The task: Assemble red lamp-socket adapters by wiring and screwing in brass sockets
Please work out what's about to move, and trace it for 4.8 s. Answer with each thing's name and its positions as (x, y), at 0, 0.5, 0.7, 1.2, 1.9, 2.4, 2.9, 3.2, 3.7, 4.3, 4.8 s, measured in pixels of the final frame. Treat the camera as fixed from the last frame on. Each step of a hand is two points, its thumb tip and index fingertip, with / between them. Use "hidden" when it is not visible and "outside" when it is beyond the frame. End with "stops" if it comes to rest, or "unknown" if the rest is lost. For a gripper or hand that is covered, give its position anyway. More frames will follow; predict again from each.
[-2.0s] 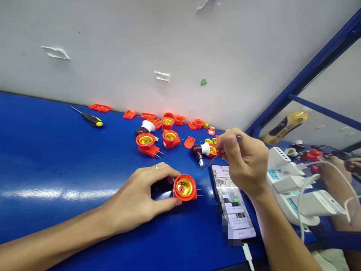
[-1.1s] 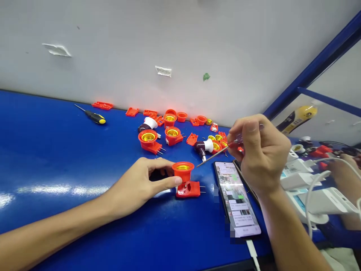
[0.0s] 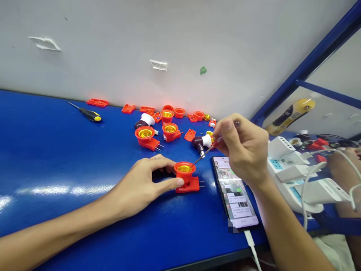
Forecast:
small screwdriver with clear and red handle: (217, 142) (211, 150) (201, 159) (198, 160) (201, 156) (196, 158) (192, 160) (188, 158) stops
left hand: (184, 178)/(181, 175) (184, 184)/(184, 176) (182, 186)/(184, 177) (184, 186)/(186, 177) (182, 185)/(183, 178) stops
right hand: (220, 119)/(215, 139) (210, 130)/(210, 146) (198, 143)/(204, 157) (193, 146)/(200, 158) (186, 141)/(190, 144) (191, 148)/(181, 134) (191, 151)/(182, 145) (190, 147)/(174, 130) (191, 145)/(182, 141) (195, 147)/(179, 137) (196, 148)/(178, 140)

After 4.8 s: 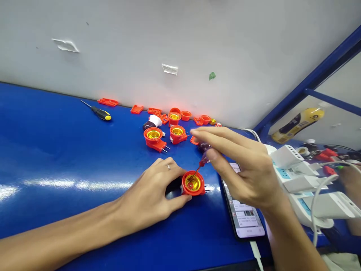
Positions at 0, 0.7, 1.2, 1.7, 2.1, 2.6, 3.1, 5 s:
red lamp-socket adapter with brass insert: (193, 184) (194, 184) (193, 185) (193, 189) (192, 190) (191, 186) (191, 184) (179, 201)
small screwdriver with clear and red handle: (202, 162) (199, 164) (199, 164) (205, 169) (205, 180) (206, 178) (207, 174) hidden
left hand: (187, 189)/(187, 184) (186, 191)/(186, 185) (186, 192)/(186, 186) (187, 192)/(190, 186) (186, 193)/(191, 187) (186, 190)/(192, 184) (185, 191)/(190, 184) (149, 205)/(147, 188)
right hand: (208, 152)/(191, 143) (201, 153)/(197, 149) (205, 154)/(194, 149) (208, 162)/(209, 159) (208, 181)/(205, 175) (211, 175)/(207, 175) (214, 171)/(205, 172) unknown

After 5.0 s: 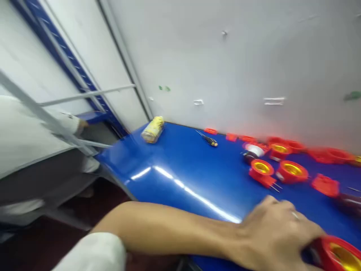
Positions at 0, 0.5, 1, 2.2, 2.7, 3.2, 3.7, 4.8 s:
red lamp-socket adapter with brass insert: (340, 256) (338, 246) (335, 238) (336, 226) (351, 231) (351, 231) (351, 231) (332, 225)

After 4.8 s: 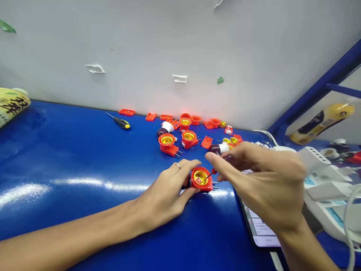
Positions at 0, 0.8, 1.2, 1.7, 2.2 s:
small screwdriver with clear and red handle: (214, 171) (213, 174) (218, 174) (219, 177) (234, 168)
left hand: (195, 184)/(203, 169) (200, 187)/(201, 176) (202, 190)/(202, 174) (200, 192)/(206, 171) (198, 188)/(203, 172)
right hand: (210, 155)/(220, 164) (210, 164)/(218, 164) (213, 166)/(219, 163) (222, 167)/(211, 154) (248, 153)/(245, 147)

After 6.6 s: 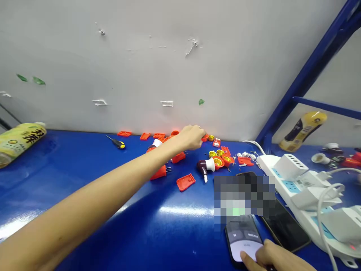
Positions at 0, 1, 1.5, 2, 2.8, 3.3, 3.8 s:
round red socket housing: (204, 137) (188, 195) (177, 210) (176, 210) (165, 205) (154, 227) (155, 224)
brass threaded socket shell: hidden hidden hidden hidden (198, 146) (184, 171) (157, 223)
left hand: (204, 144)/(202, 137) (172, 191)/(183, 196) (166, 213)/(180, 208) (170, 220)/(182, 196) (158, 212)/(168, 194) (153, 229)/(158, 211) (152, 227)/(156, 209)

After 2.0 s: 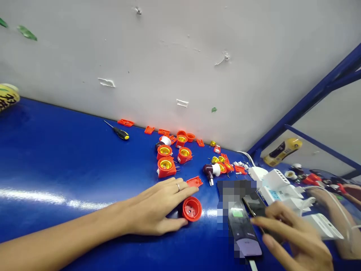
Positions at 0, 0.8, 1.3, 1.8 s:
round red socket housing: (192, 209) (190, 204) (194, 224) (197, 221)
brass threaded socket shell: hidden (214, 151) (209, 174) (198, 220)
left hand: (184, 219)/(198, 196) (181, 211)/(196, 194) (185, 227)/(202, 210) (186, 224)/(203, 207)

